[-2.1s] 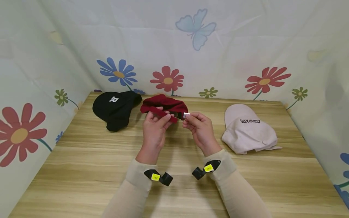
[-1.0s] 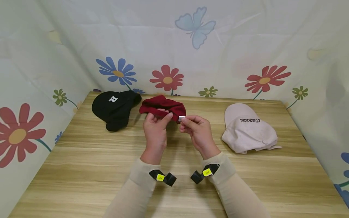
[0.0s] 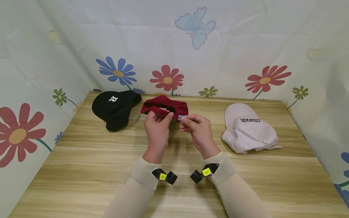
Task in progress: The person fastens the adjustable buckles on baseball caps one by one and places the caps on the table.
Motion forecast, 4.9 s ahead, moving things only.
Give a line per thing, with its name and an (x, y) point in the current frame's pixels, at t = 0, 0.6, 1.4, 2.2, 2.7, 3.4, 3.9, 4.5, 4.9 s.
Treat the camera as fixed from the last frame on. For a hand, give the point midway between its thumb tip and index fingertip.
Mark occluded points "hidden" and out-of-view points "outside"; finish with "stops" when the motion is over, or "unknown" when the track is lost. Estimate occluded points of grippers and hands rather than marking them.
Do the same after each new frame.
left hand: (167, 111) (168, 111) (171, 113) (174, 114) (173, 114) (175, 115) (162, 113) (153, 116) (150, 111)

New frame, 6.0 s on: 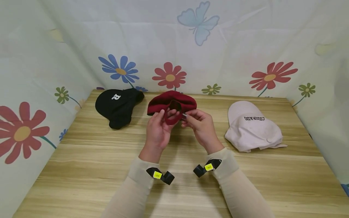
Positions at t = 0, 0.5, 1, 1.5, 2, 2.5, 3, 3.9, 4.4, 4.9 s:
left hand: (163, 109) (161, 109) (158, 107) (158, 107) (156, 105) (156, 105) (156, 106) (155, 105) (172, 113) (175, 112)

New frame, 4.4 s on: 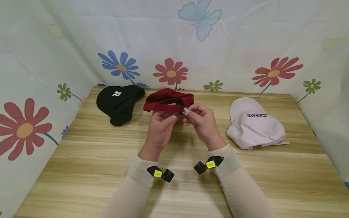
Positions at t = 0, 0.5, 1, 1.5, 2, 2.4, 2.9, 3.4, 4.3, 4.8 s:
left hand: (172, 110) (176, 109) (177, 112) (173, 111) (174, 111) (173, 112) (173, 113) (153, 103) stops

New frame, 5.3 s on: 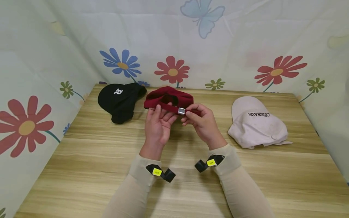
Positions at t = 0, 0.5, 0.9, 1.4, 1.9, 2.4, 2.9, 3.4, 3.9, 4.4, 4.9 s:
left hand: (157, 102) (159, 103) (158, 103) (161, 103) (162, 103) (164, 104) (166, 105) (167, 105) (166, 105) (163, 103) (159, 106)
right hand: (183, 111) (183, 112) (184, 112) (184, 110) (186, 109) (187, 109) (183, 111) (183, 111) (187, 111) (190, 111) (191, 112)

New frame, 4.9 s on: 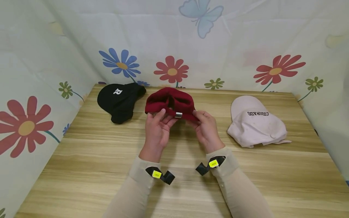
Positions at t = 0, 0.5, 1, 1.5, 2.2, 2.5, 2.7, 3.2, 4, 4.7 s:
dark red baseball cap: (171, 102) (173, 107) (175, 105) (183, 104) (187, 113) stops
left hand: (159, 106) (147, 109) (151, 107) (161, 105) (165, 117) (165, 118) (165, 118) (164, 118) (142, 113) (118, 116)
right hand: (191, 111) (193, 109) (191, 109) (198, 108) (200, 120) (200, 121) (200, 121) (201, 119) (190, 103) (173, 101)

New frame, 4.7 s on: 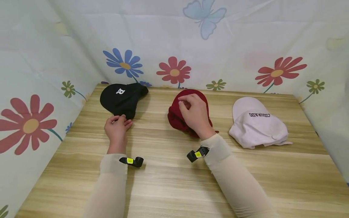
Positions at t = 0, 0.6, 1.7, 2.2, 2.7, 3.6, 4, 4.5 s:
black baseball cap with white R: (123, 101) (124, 100) (122, 103) (131, 107) (136, 112) (133, 111) (131, 106) (145, 97)
left hand: (121, 115) (119, 116) (110, 113) (112, 115) (114, 117) (109, 117) (108, 107) (119, 96)
right hand: (176, 101) (172, 103) (157, 114) (151, 123) (152, 120) (150, 116) (150, 111) (165, 103)

